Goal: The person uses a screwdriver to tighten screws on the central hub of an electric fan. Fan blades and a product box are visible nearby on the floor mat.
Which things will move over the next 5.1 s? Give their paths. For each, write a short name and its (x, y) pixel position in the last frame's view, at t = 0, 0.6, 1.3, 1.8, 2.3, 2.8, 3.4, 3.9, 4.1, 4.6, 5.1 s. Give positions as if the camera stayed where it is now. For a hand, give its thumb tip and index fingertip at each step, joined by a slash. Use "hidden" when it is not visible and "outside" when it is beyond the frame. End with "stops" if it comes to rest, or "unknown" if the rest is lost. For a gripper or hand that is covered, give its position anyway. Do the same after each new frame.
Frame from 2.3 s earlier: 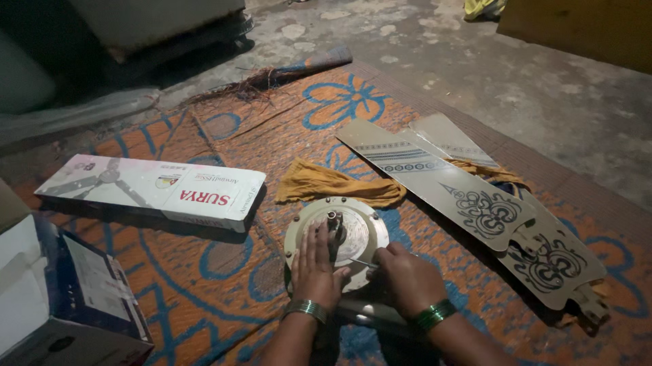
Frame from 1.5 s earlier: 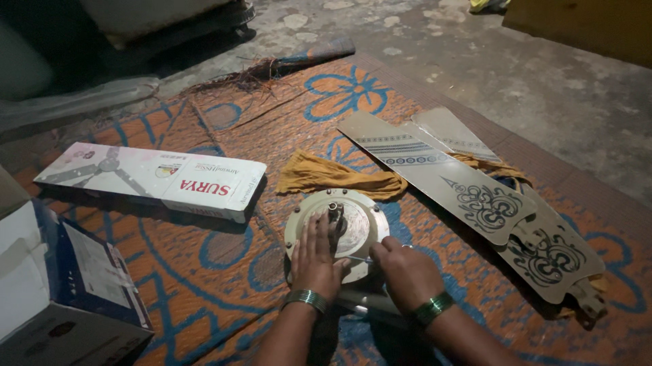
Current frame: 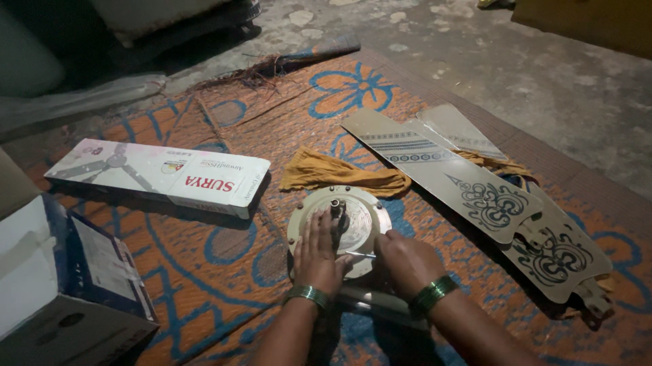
right hand: (381, 260)/(387, 256) (377, 258)/(379, 247) (386, 266)/(385, 260) (379, 258)/(378, 251) (378, 259)/(380, 256) (376, 251)/(376, 250) (374, 255)/(373, 253) (380, 258)/(369, 248) (386, 256)/(378, 252) (379, 252)/(380, 255) (375, 259)/(371, 259)

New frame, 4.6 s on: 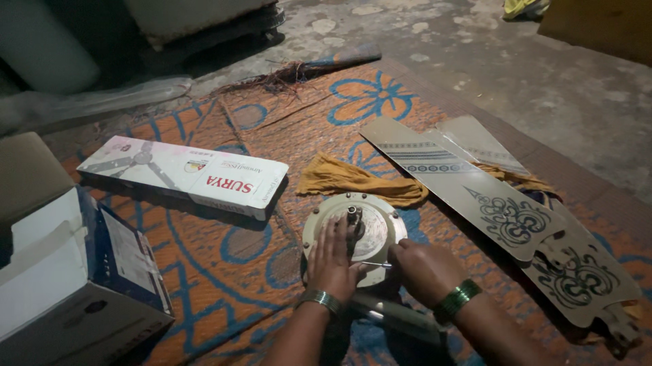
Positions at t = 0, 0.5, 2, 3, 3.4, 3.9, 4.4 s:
blue-handled screwdriver: (386, 265) (378, 270) (385, 277) (438, 265) (435, 259) (432, 235) (426, 252)
left hand: (364, 268)/(342, 213) (363, 266)/(342, 213) (357, 273)/(343, 222) (356, 273)/(344, 228) (374, 264)/(386, 233) (397, 270)/(386, 220) (395, 272)/(386, 219)
right hand: (397, 262)/(399, 265) (393, 268)/(389, 268) (386, 294)/(382, 272) (431, 268)/(441, 269) (423, 267)/(430, 268) (435, 250)/(431, 230) (434, 262)/(425, 249)

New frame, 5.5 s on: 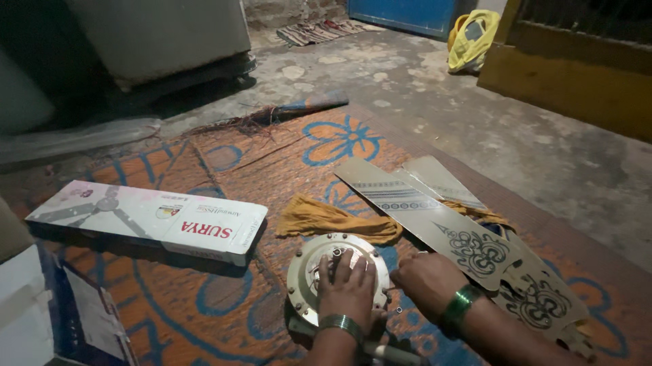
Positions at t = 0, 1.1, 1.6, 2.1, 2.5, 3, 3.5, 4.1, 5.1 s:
blue-handled screwdriver: (395, 288) (390, 285) (393, 284) (392, 282) (391, 267) (381, 272) (382, 273) (386, 275) (388, 277)
right hand: (405, 280)/(403, 285) (396, 285)/(401, 286) (399, 288)/(402, 282) (408, 285)/(399, 274) (383, 286)/(394, 277) (386, 288)/(388, 279) (387, 289)/(388, 271) (385, 291)/(391, 283) (389, 291)/(391, 272)

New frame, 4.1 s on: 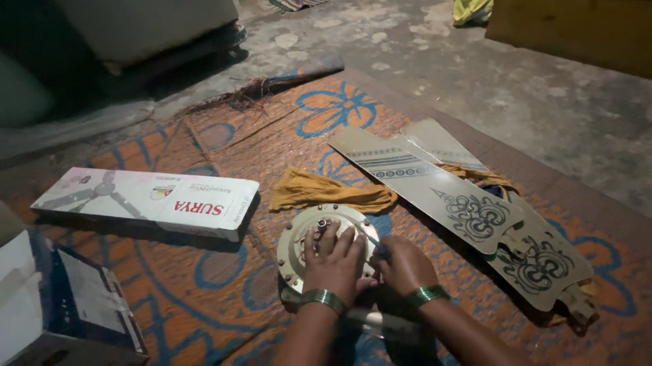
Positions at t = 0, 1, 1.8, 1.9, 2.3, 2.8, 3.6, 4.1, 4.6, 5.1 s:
blue-handled screwdriver: (376, 244) (378, 246) (370, 248) (374, 247) (375, 250) (367, 249) (369, 251) (361, 254) (366, 250) (373, 246)
left hand: (372, 286)/(361, 237) (372, 284)/(360, 237) (371, 285)/(357, 239) (370, 284)/(358, 237) (364, 286)/(359, 237) (370, 285)/(353, 247) (367, 284)/(358, 240) stops
right hand: (376, 260)/(382, 252) (378, 259)/(381, 241) (382, 263)/(376, 247) (379, 258)/(380, 239) (369, 261)/(384, 245) (380, 266)/(375, 250) (374, 261)/(380, 245) (378, 260)/(373, 247) (375, 260)/(375, 251) (377, 260)/(375, 240)

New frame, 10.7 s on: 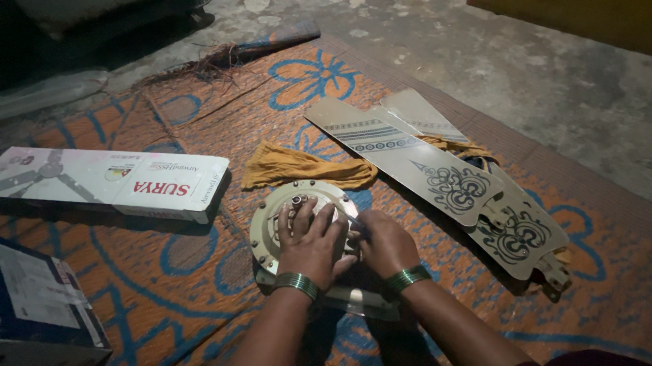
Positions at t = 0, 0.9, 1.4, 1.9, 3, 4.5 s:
blue-handled screwdriver: (356, 223) (347, 231) (350, 227) (351, 229) (351, 231) (384, 234)
right hand: (360, 236)/(358, 217) (358, 250)/(351, 226) (364, 237)/(355, 227) (366, 241)/(355, 227) (366, 245)/(348, 218) (386, 246)/(388, 230)

